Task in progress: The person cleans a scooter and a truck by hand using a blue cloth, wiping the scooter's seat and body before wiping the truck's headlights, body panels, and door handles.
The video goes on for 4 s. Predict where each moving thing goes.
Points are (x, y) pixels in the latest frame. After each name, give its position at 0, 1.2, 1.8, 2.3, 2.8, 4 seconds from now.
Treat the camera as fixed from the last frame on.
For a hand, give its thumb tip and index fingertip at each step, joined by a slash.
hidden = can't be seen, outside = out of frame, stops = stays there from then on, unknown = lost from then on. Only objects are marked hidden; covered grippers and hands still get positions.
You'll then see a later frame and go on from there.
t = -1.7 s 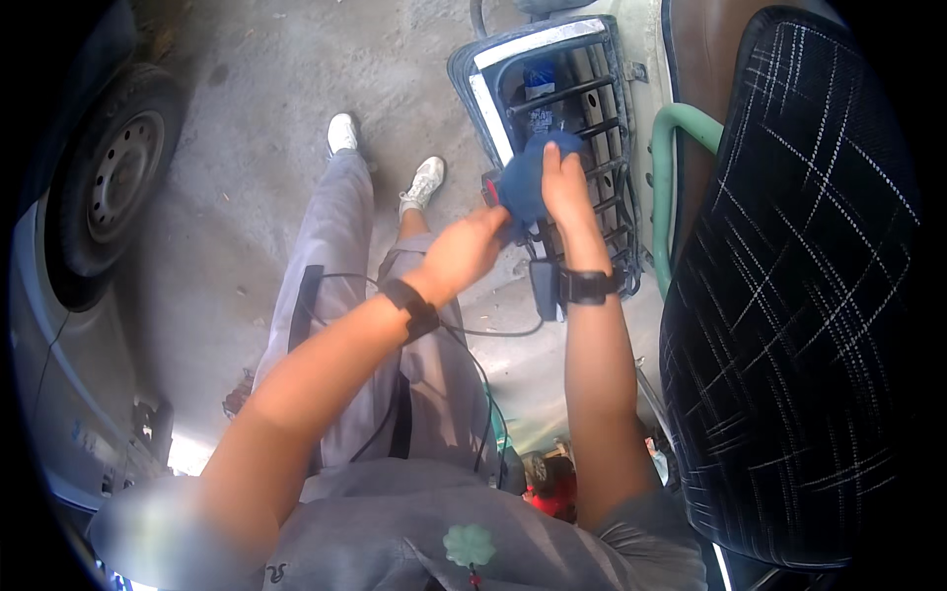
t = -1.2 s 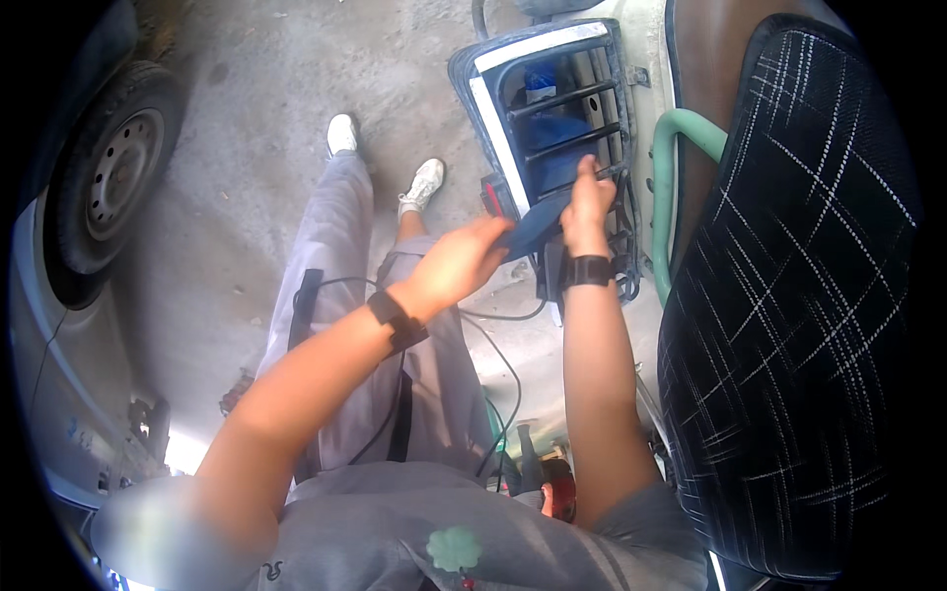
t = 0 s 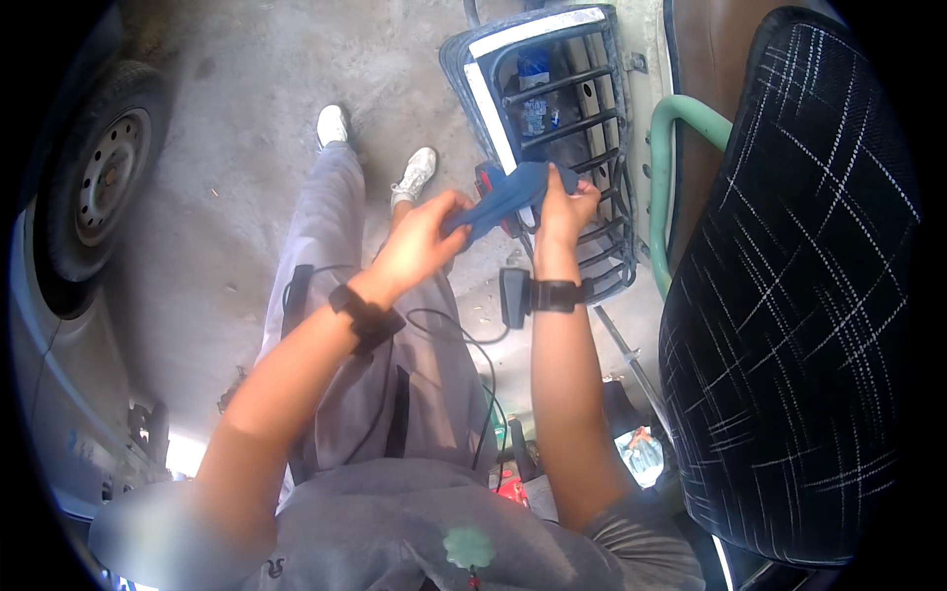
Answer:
blue cleaning cloth: (513, 194) (563, 195) (560, 202) (530, 277) (565, 220) (552, 270)
left hand: (466, 234)/(470, 208) (536, 221)/(533, 198) (523, 232)/(519, 210) (489, 313)/(488, 296) (542, 255)/(537, 235) (527, 304)/(524, 286)
right hand: (553, 163)/(577, 180) (591, 159)/(600, 171) (605, 158)/(621, 174) (560, 255)/(584, 260) (607, 193)/(618, 208) (566, 247)/(593, 243)

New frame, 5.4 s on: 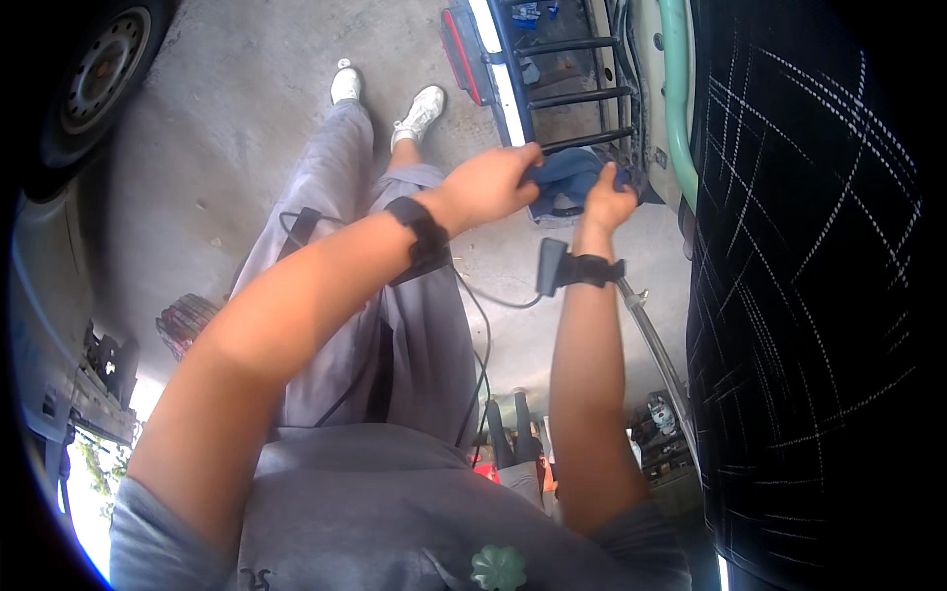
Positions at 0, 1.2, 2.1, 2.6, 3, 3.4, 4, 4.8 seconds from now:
blue cleaning cloth: (568, 176) (531, 206) (588, 152) (527, 48) outside outside outside outside
left hand: (531, 187)/(535, 163) (469, 279)/(475, 256) (527, 204)/(533, 179) (446, 66)/(452, 57) outside (355, 9)/(359, 0) outside outside
right hand: (612, 162)/(620, 183) (573, 192)/(583, 181) (629, 139)/(648, 137) (625, 13)/(631, 15) outside outside outside outside

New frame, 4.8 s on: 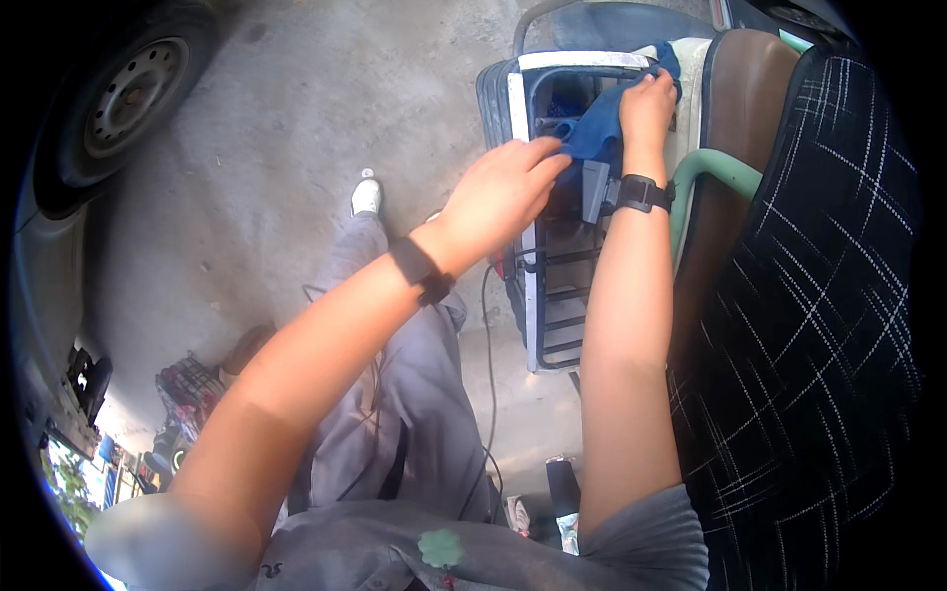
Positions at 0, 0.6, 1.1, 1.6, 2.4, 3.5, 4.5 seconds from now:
blue cleaning cloth: (604, 121) (605, 171) (576, 260) (584, 326) (552, 270) (584, 287) (577, 285)
left hand: (549, 188)/(566, 160) (570, 182)/(579, 168) (561, 329)/(572, 312) (548, 375)/(559, 364) (483, 298)/(498, 271) (553, 348)/(560, 337) (516, 329)/(522, 319)
right hand: (647, 72)/(659, 69) (637, 179)/(634, 183) (626, 259)/(628, 251) (613, 332)/(618, 322) (602, 242)/(607, 235) (640, 306)/(653, 294) (620, 318)/(629, 304)

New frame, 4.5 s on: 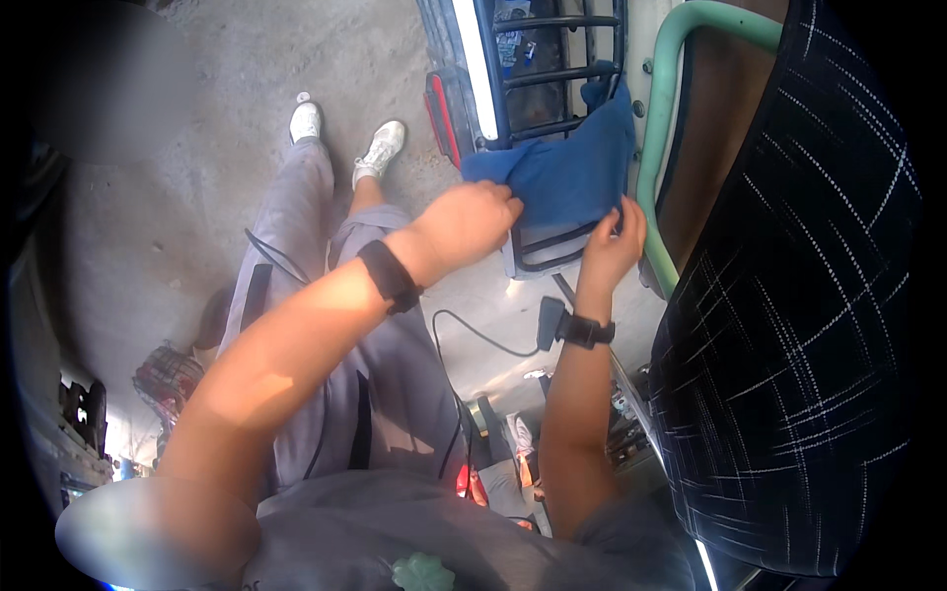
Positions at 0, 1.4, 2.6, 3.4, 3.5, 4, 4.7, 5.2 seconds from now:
blue cleaning cloth: (565, 174) (404, 144) (461, 25) (419, 75) (422, 66) (394, 52) outside (420, 11)
left hand: (497, 229)/(503, 217) (317, 134)/(314, 118) (480, 21)/(491, 28) (453, 54)/(458, 48) (451, 45)/(451, 40) (462, 60)/(468, 54) outside outside
right hand: (617, 213)/(626, 197) (509, 166)/(522, 140) (457, 116)/(457, 113) (384, 177)/(385, 180) (396, 169)/(397, 174) (402, 175)/(404, 189) (390, 114)/(387, 126) (397, 71)/(397, 81)

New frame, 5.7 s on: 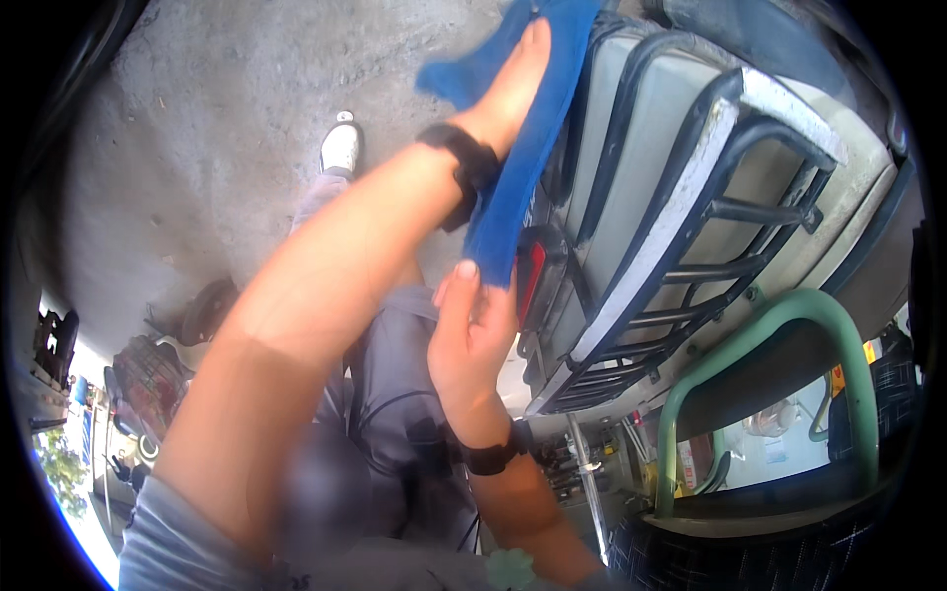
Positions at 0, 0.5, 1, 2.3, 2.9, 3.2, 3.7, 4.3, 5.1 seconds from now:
blue cleaning cloth: (543, 103) (535, 156) (514, 66) (507, 231) (544, 150) (533, 227) (567, 213) (537, 224) (519, 289)
left hand: (566, 52)/(567, 41) (560, 149)/(566, 141) (567, 33)/(576, 22) (568, 165)/(581, 161) (606, 115)/(618, 108) (613, 136)/(625, 126) (597, 242)/(609, 232) (543, 282)/(554, 269) (532, 256)/(538, 240)
right hand: (456, 270)/(454, 261) (491, 298)/(494, 307) (459, 216)/(463, 209) (385, 375)/(392, 370) (448, 376)/(452, 365) (406, 404)/(413, 389) (421, 418)/(428, 407) (451, 423)/(457, 432) (457, 432)/(462, 431)

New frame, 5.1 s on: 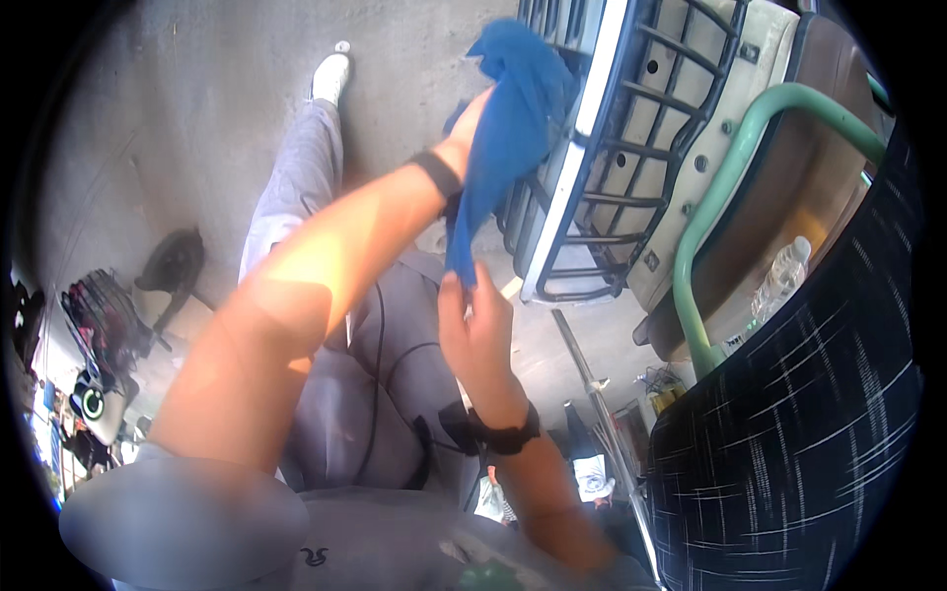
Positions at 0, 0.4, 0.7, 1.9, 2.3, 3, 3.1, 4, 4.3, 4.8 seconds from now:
blue cleaning cloth: (513, 121) (496, 178) (497, 215) (496, 245) (474, 229) (475, 204) (461, 218) (473, 274) (452, 242) (468, 313)
left hand: (520, 123)/(525, 112) (520, 178)/(535, 166) (531, 242)/(541, 236) (526, 263)/(536, 254) (517, 236)/(525, 224) (494, 189)/(493, 170) (484, 181)/(485, 169) (510, 282)/(520, 271) (445, 239)/(439, 227) (456, 370)/(468, 352)
right hand: (448, 278)/(454, 281) (454, 314)/(454, 311) (467, 303)/(463, 307) (444, 314)/(451, 321) (439, 306)/(444, 313) (447, 281)/(450, 291) (438, 295)/(442, 303) (473, 306)/(467, 304) (522, 320)/(514, 319) (416, 325)/(434, 294)

